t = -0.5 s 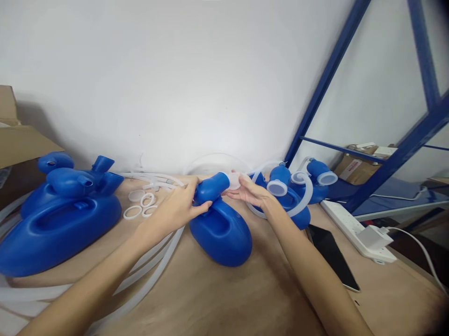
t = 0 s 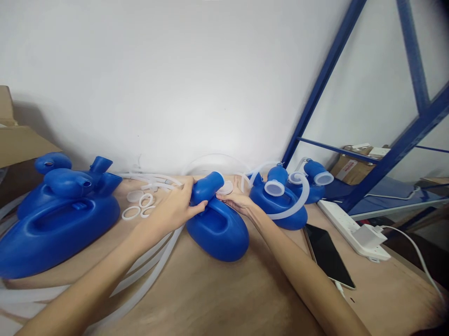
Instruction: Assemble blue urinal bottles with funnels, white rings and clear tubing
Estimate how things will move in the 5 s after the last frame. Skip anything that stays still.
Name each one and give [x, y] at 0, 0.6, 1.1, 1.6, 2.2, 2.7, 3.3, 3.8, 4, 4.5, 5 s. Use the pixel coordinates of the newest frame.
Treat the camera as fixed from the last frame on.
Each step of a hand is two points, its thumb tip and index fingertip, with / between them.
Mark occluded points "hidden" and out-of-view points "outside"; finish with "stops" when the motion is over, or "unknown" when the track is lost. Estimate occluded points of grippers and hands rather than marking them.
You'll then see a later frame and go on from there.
translucent white cap: [226, 188] [226, 186] [223, 190] [224, 192] [180, 207] [119, 227] stops
white plastic ring: hidden hidden hidden hidden hidden [221, 177] [223, 177] [233, 172] [242, 163] [201, 180] [153, 200]
left hand: [205, 200]/[198, 187] [205, 199]/[198, 186] [204, 199]/[197, 190] [204, 199]/[198, 188] [204, 200]/[197, 187] [204, 200]/[199, 186] [208, 202]/[202, 190] [208, 203]/[201, 191] [209, 203]/[202, 190] [209, 203]/[201, 189] [211, 202]/[210, 180]
right hand: [215, 199]/[235, 179] [214, 196]/[238, 178] [214, 197]/[214, 179] [217, 193]/[217, 183] [177, 170]/[168, 165] [215, 168]/[220, 180] [216, 167]/[222, 177] [234, 157]/[239, 171] [241, 148]/[243, 163] [169, 169]/[165, 167] [222, 221]/[223, 173]

